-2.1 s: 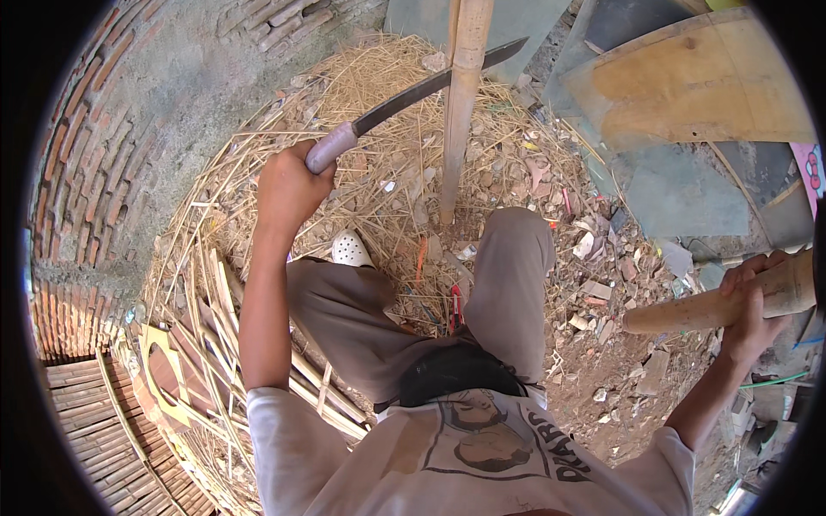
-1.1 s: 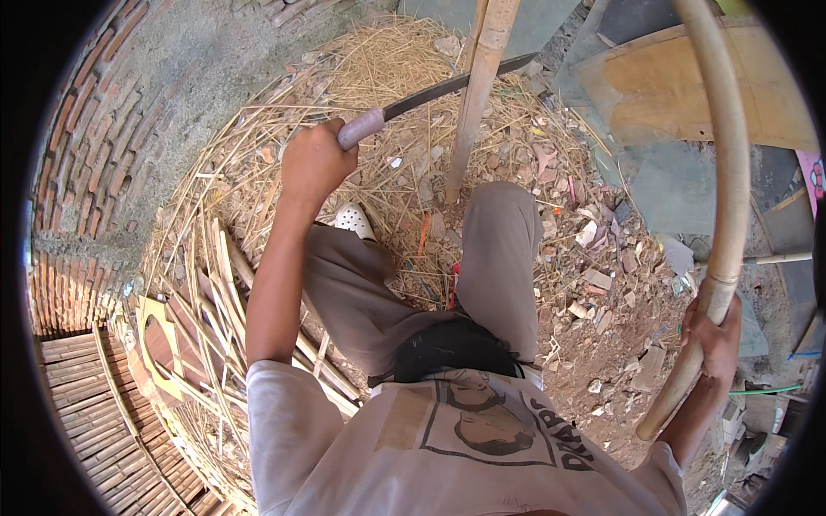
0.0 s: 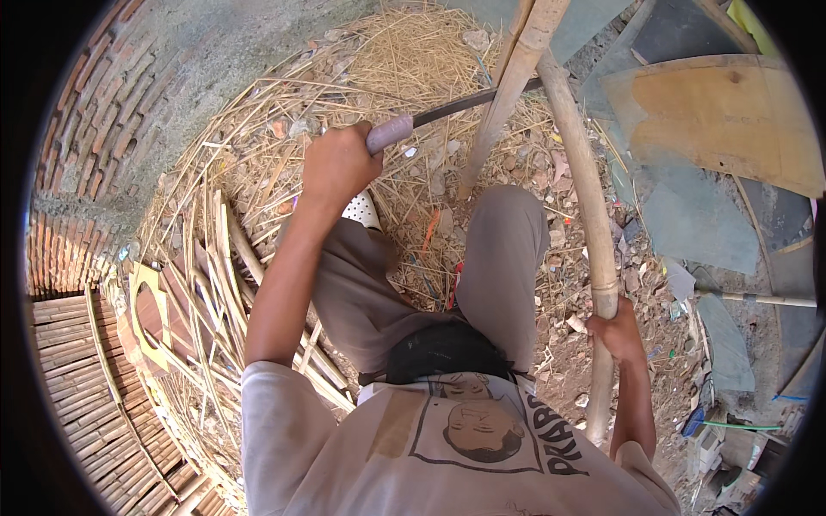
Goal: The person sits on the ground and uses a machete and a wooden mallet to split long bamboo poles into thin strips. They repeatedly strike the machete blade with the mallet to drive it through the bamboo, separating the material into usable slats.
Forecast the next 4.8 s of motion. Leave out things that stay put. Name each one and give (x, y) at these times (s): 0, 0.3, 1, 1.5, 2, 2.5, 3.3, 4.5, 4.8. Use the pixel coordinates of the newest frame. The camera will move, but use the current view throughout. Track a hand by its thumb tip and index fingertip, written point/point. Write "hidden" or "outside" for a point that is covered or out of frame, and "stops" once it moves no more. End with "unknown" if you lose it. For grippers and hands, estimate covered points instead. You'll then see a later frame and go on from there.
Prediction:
machete with purple handle: (436, 114) (434, 111) (462, 131) (445, 135) (452, 146) (437, 138) (443, 147) (434, 159) (443, 165)
round bamboo mallet stick: (598, 239) (731, 330) (730, 326) (722, 215) (589, 256) (684, 214) (563, 224) (636, 181) (590, 235)
wide split bamboo pole: (512, 80) (496, 97) (535, 95) (512, 88) (547, 80) (498, 92) (498, 85) (470, 87) (501, 86)
left hand: (370, 136)/(360, 132) (364, 148)/(356, 144) (408, 164)/(402, 159) (387, 171)/(379, 165) (392, 163)/(386, 158) (387, 176)/(379, 170) (394, 185)/(386, 179) (396, 204)/(384, 197) (408, 198)/(397, 193)
right hand: (587, 317)/(591, 304) (766, 305)/(779, 283) (742, 309)/(753, 296) (676, 321)/(686, 298) (578, 318)/(582, 307) (617, 276)/(627, 267) (564, 297)/(568, 287) (614, 248)/(621, 240) (596, 286)/(597, 278)

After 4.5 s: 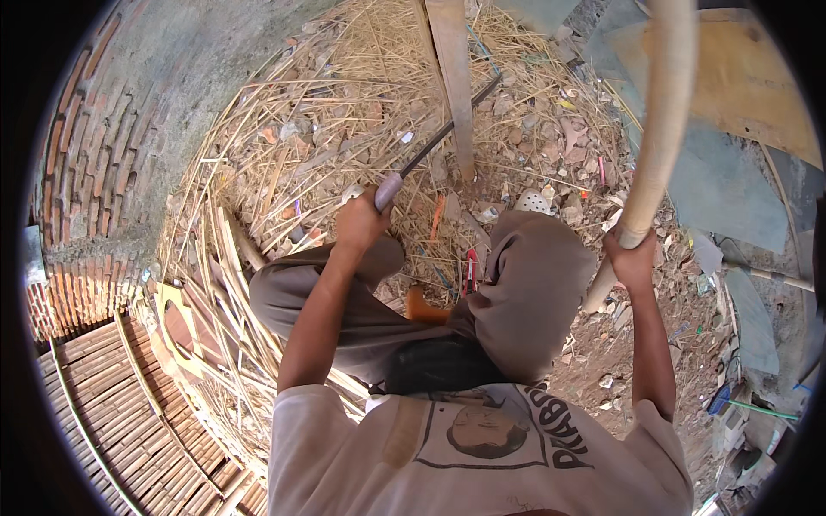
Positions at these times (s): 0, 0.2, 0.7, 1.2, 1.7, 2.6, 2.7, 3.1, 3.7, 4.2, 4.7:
machete with purple handle: (426, 150) (436, 154) (437, 153) (427, 161) (433, 161) (409, 167) (416, 163) (426, 163) (431, 153) stops
round bamboo mallet stick: (654, 161) (605, 219) (611, 164) (736, 280) (607, 210) (696, 211) (732, 240) (545, 222) (755, 393) (528, 244) (536, 244)
wide split bamboo pole: (454, 64) (489, 59) (478, 63) (458, 72) (481, 67) (334, 44) (341, 42) (439, 48) (476, 45) (472, 31) (503, 37)
left hand: (390, 203)/(378, 197) (403, 195)/(391, 190) (410, 198)/(394, 200) (400, 201)/(387, 203) (402, 202)/(387, 200) (370, 207)/(358, 205) (371, 205)/(359, 205) (385, 196)/(374, 195) (396, 184)/(390, 179) (392, 189)/(387, 186) (405, 187)/(397, 186)
right hand: (630, 241)/(638, 230) (612, 278)/(614, 268) (600, 245)/(607, 238) (753, 258)/(763, 240) (621, 283)/(622, 272) (659, 256)/(664, 243) (677, 227)/(687, 212) (552, 293)/(555, 287) (699, 384)/(718, 368) (561, 346)/(565, 327) (570, 316)/(576, 302)

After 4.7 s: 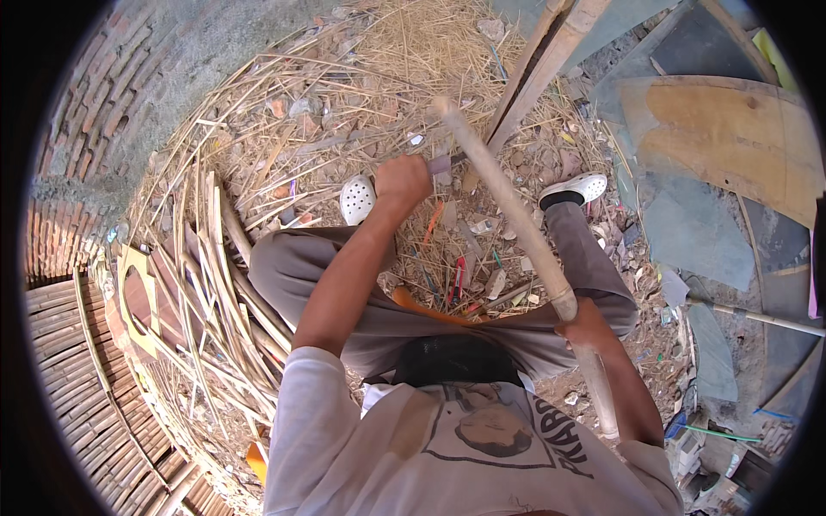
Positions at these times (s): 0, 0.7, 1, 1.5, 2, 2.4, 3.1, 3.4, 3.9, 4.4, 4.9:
machete with purple handle: (457, 159) (450, 166) (480, 139) (500, 141) (496, 120) (489, 128) (488, 130) (490, 127) (483, 128) (483, 129) (498, 130)
round bamboo mallet stick: (539, 255) (729, 290) (764, 355) (657, 275) (723, 296) (610, 249) (667, 241) (695, 256) (724, 276) (712, 255) (580, 251)
wide split bamboo pole: (545, 67) (502, 70) (559, 56) (579, 60) (541, 78) (525, 70) (515, 62) (522, 76) (468, 26) (443, 15) (461, 25)
left hand: (422, 184)/(413, 182) (414, 199)/(402, 193) (433, 172)/(417, 160) (450, 150)/(444, 143) (447, 125)/(441, 120) (442, 136)/(437, 129) (440, 137)/(434, 131) (446, 131)/(437, 126) (441, 133)/(429, 128) (439, 138)/(428, 131) (452, 129)/(442, 123)
right hand: (567, 323)/(571, 311) (647, 394)/(664, 380) (667, 403)/(677, 400) (612, 334)/(618, 328) (744, 283)/(754, 276) (603, 282)/(602, 275) (651, 276)/(653, 266) (652, 247)/(657, 247) (753, 261)/(754, 257) (689, 277)/(691, 267) (577, 285)/(580, 275)

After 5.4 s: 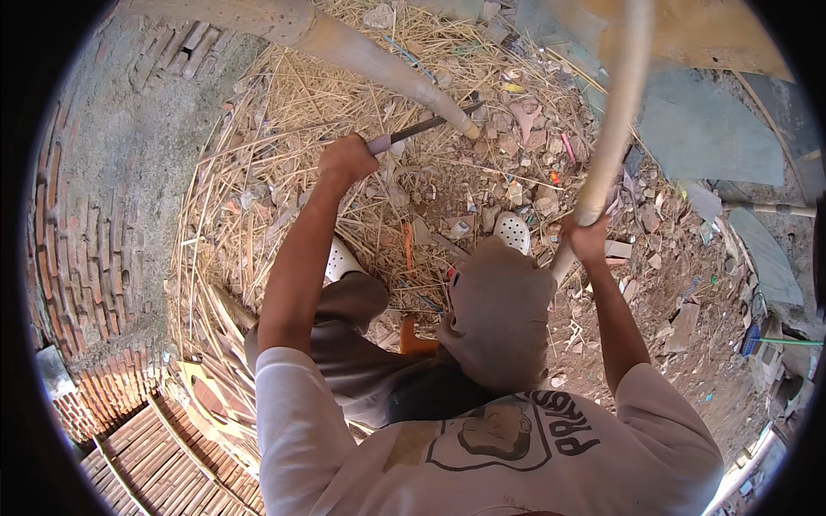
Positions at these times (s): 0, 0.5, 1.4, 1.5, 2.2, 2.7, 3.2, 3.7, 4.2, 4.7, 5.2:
machete with purple handle: (413, 130) (413, 132) (416, 133) (412, 137) (399, 145) (403, 140) (355, 175) (394, 190) (390, 232) (411, 225) (415, 230)
round bamboo mallet stick: (610, 148) (578, 178) (530, 220) (583, 220) (587, 227) (688, 259) (595, 336) hidden hidden hidden hidden
wide split bamboo pole: (329, 41) (307, 48) (300, 68) (291, 80) (277, 141) (275, 111) (317, 70) (326, 85) (429, 62) (445, 70) (570, 156)
narrow bamboo slat: hidden hidden hidden hidden hidden hidden hidden outside (359, 92) (243, 296) (243, 296)
left hand: (368, 161)/(359, 156) (368, 160)/(359, 154) (376, 157)/(365, 147) (371, 161)/(359, 151) (374, 160)/(372, 145) (372, 143)/(362, 139) (320, 184)/(324, 178) (368, 185)/(369, 174) (380, 273)/(372, 268) (413, 276)/(412, 280) (415, 275)/(412, 276)

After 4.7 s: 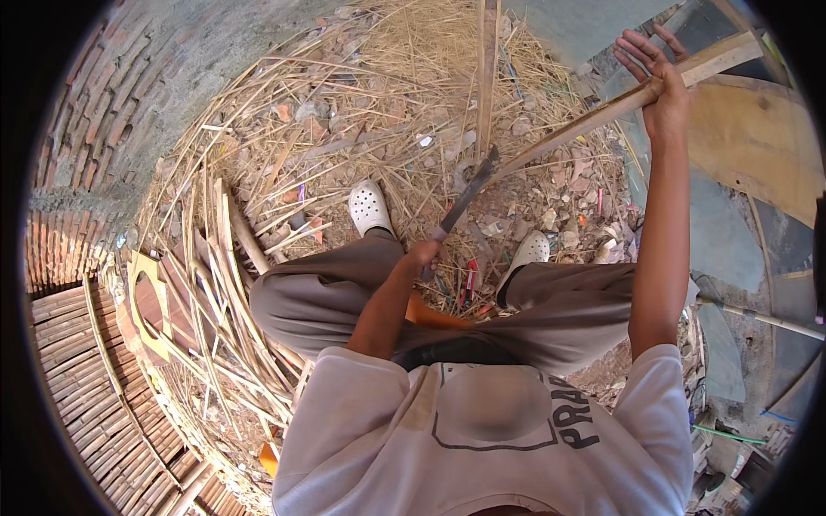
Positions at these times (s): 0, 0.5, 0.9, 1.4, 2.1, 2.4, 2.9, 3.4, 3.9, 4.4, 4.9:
machete with purple handle: (462, 204) (465, 210) (470, 201) (413, 158) (411, 124) (417, 177) (418, 195) (415, 187) (394, 140) (418, 148) (472, 142)
wide split bamboo pole: (619, 106) (648, 197) (644, 204) (630, 190) (624, 189) (620, 184) (662, 180) (696, 178) (686, 187) (728, 182) (655, 164)
left hand: (443, 251)/(441, 253) (445, 250)/(442, 249) (458, 241)/(451, 241) (420, 207)/(419, 207) (415, 207)/(410, 209) (418, 233)/(408, 233) (418, 240)/(408, 244) (418, 229)/(411, 234) (394, 234)/(392, 241) (400, 278)/(401, 276) (440, 293)/(437, 291)
right hand: (656, 66)/(656, 31) (707, 202)/(711, 163) (692, 217)/(699, 170) (677, 202)/(678, 143) (670, 200)/(669, 143) (665, 189)/(662, 136) unknown

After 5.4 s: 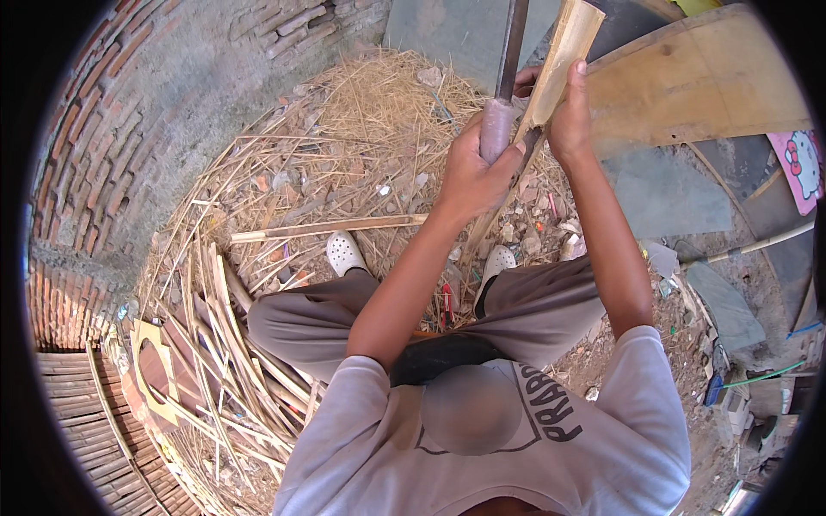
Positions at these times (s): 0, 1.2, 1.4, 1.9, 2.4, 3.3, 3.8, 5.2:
machete with purple handle: (510, 58) (493, 120) (498, 132) (629, 165) (635, 138) (579, 129) (575, 122) (634, 108)
wide split bamboo pole: (534, 126) (491, 236) (490, 207) (458, 161) (480, 77) (509, 76) (507, 75) (499, 76)
left hand: (518, 145)/(514, 119) (527, 159)/(520, 150) (508, 168)/(508, 126) (469, 136)/(441, 113) (506, 95)/(489, 79) (519, 92)/(513, 93) (516, 91)/(508, 92) (508, 90)/(500, 91)
right hand: (581, 60)/(523, 68) (510, 198)/(520, 134) (509, 169)/(514, 119) (591, 211)/(604, 164) (590, 236)/(599, 231) (570, 276)/(580, 263) (563, 274)/(572, 262) (571, 253)/(580, 236)

